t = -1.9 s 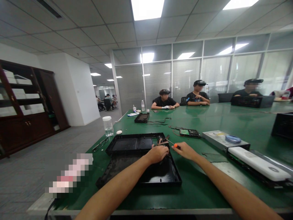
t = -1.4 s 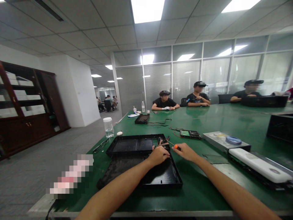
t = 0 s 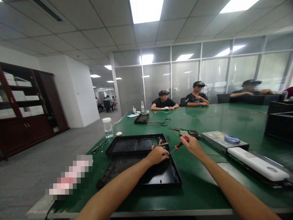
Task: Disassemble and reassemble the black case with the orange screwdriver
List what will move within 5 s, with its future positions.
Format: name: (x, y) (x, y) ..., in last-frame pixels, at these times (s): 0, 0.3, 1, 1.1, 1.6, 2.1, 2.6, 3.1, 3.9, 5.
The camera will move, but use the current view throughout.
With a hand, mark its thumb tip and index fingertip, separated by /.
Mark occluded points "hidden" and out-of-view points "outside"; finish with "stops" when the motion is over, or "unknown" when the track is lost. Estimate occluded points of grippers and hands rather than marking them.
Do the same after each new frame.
orange-handled screwdriver: (179, 145) (178, 146) (173, 146) (171, 147) (171, 146) (187, 136) (185, 149) (186, 201) hidden (172, 147)
black case half with small gold circuit board: (140, 171) (140, 171) (140, 171) (140, 171) (140, 171) (140, 171) (140, 171) (143, 175) hidden (145, 146)
black case half with ribbon cable: (137, 145) (137, 145) (137, 145) (137, 145) (137, 145) (137, 145) (137, 145) (138, 145) (140, 164) (139, 172)
left hand: (169, 158)/(171, 156) (169, 158)/(171, 156) (169, 158)/(170, 157) (169, 158)/(170, 157) (169, 158)/(169, 158) (169, 158)/(171, 155) (167, 151)/(167, 147) (146, 155)/(144, 152) (148, 188)/(149, 183) (145, 157)/(149, 150)
right hand: (181, 138)/(182, 141) (180, 140)/(182, 142) (173, 141)/(174, 141) (170, 141)/(172, 140) (168, 140)/(174, 140) (196, 133)/(194, 139) (180, 151)/(181, 152) (195, 199)/(189, 198) unknown

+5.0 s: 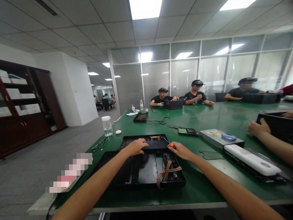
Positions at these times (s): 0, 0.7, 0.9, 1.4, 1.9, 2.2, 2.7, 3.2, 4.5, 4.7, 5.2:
orange-handled screwdriver: (170, 144) (173, 141) (174, 142) (174, 141) (175, 138) (180, 141) (177, 144) (168, 142) (175, 148) (180, 132) (188, 134)
left hand: (144, 155)/(149, 148) (154, 151)/(155, 151) (162, 154)/(165, 154) (166, 153)/(167, 154) (166, 155)/(168, 155) (166, 156)/(167, 154) (166, 156)/(167, 155) (166, 156)/(167, 155) (164, 155)/(167, 155) (165, 155)/(167, 155) (154, 154)/(155, 153)
right hand: (169, 148)/(168, 148) (171, 144)/(172, 147) (172, 144)/(174, 149) (173, 144)/(175, 148) (179, 145)/(177, 140) (185, 133)/(183, 135) (180, 137)/(181, 139) (167, 137)/(169, 136) (182, 138)/(181, 144) (188, 132)/(186, 137) (181, 136)/(184, 142)

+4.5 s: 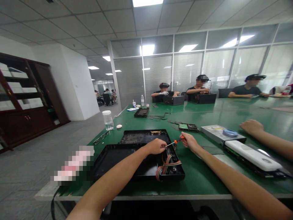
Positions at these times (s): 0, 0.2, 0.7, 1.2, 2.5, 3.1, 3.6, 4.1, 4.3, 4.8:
orange-handled screwdriver: (175, 142) (181, 126) (189, 128) (187, 140) hidden (181, 138) (173, 144) (174, 142) (174, 142) (176, 140)
black case half with small gold circuit board: (145, 137) (145, 137) (145, 137) (145, 137) (143, 149) (139, 156) (142, 161) stops
black case half with ribbon cable: (138, 163) (138, 163) (138, 163) (138, 163) (138, 133) (137, 136) stops
left hand: (165, 149)/(167, 149) (165, 149)/(167, 149) (154, 147)/(155, 146) (156, 135)/(153, 134) (148, 165)/(148, 164) (146, 147)/(146, 139) (151, 148)/(152, 142) (163, 150)/(163, 152) (166, 153)/(167, 152) (168, 149)/(169, 150)
right hand: (183, 133)/(182, 138) (190, 126)/(187, 131) (182, 130)/(185, 136) (177, 143)/(184, 150) (168, 145)/(165, 144) (179, 140)/(180, 142) (170, 146)/(174, 149) (172, 144)/(177, 148) (172, 144)/(176, 148) (173, 142)/(178, 146)

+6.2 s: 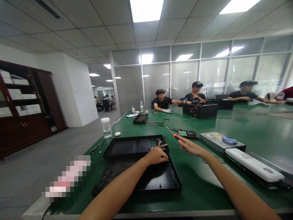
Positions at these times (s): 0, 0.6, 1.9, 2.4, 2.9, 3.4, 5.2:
orange-handled screwdriver: (175, 136) (178, 147) (179, 147) (179, 148) (174, 148) (172, 148) (187, 210)
black case half with small gold circuit board: (139, 174) (139, 174) (139, 174) (139, 174) (139, 174) (139, 174) (142, 181)
left hand: (167, 160)/(169, 161) (166, 160)/(169, 161) (168, 159)/(170, 157) (168, 160)/(170, 158) (169, 160)/(170, 159) (168, 161)/(169, 159) (146, 151)/(145, 141)
right hand: (179, 142)/(175, 137) (182, 139)/(183, 143) (181, 140)/(183, 145) (180, 143)/(182, 147) (177, 141)/(175, 141) (171, 139)/(174, 141) (188, 206)/(183, 205)

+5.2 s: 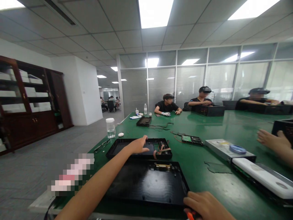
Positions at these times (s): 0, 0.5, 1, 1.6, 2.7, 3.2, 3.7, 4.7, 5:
orange-handled screwdriver: (190, 216) (178, 194) (191, 151) (181, 152) (178, 156) (175, 153) (178, 151) (182, 150) (182, 147)
black case half with small gold circuit board: (144, 182) (143, 173) (146, 160) (149, 148) (145, 149) stops
black case half with ribbon cable: (139, 149) (141, 143) (146, 158) (142, 172) (141, 177) stops
left hand: (149, 153)/(149, 142) (146, 152)/(149, 148) (150, 180)/(151, 179) (145, 195)/(143, 186) (152, 161)/(152, 162) (161, 159)/(162, 156) (169, 161)/(171, 161) (169, 163)/(171, 164) (169, 163)/(172, 163)
right hand: (191, 212)/(186, 211) (188, 197)/(183, 195) (185, 151)/(181, 144) (178, 154)/(181, 160) (176, 157)/(182, 166) (173, 157)/(173, 153) (177, 155)/(176, 154) (180, 153)/(183, 157) (186, 155)/(185, 150)

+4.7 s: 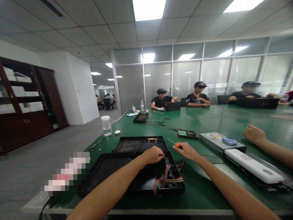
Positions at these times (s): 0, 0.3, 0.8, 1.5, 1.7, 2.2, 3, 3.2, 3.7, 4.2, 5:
orange-handled screwdriver: (176, 144) (176, 141) (175, 147) (172, 148) (168, 146) (167, 146) (178, 137) (181, 130) (176, 199) (188, 207) hidden
black case half with small gold circuit board: (141, 145) (141, 145) (141, 145) (141, 145) (141, 145) (141, 145) (141, 145) (141, 145) (140, 146) (140, 146) (134, 150)
black case half with ribbon cable: (135, 174) (135, 174) (135, 174) (135, 174) (135, 174) (135, 174) (135, 174) (135, 174) (133, 174) (138, 177) (134, 136)
left hand: (163, 158)/(165, 159) (163, 158)/(166, 158) (163, 158)/(166, 158) (163, 158)/(166, 159) (163, 158)/(165, 159) (162, 158)/(164, 159) (162, 158)/(165, 158) (159, 156)/(160, 157) (151, 149)/(145, 151) (141, 154)/(143, 154) (139, 162)/(138, 162)
right hand: (174, 147)/(177, 151) (180, 149)/(179, 144) (181, 140)/(181, 141) (174, 140)/(177, 141) (167, 138)/(171, 138) (164, 140)/(169, 139) (186, 137)/(184, 141) (180, 138)/(179, 140) (173, 185)/(176, 184) (186, 196)/(186, 195) (163, 150)/(159, 148)

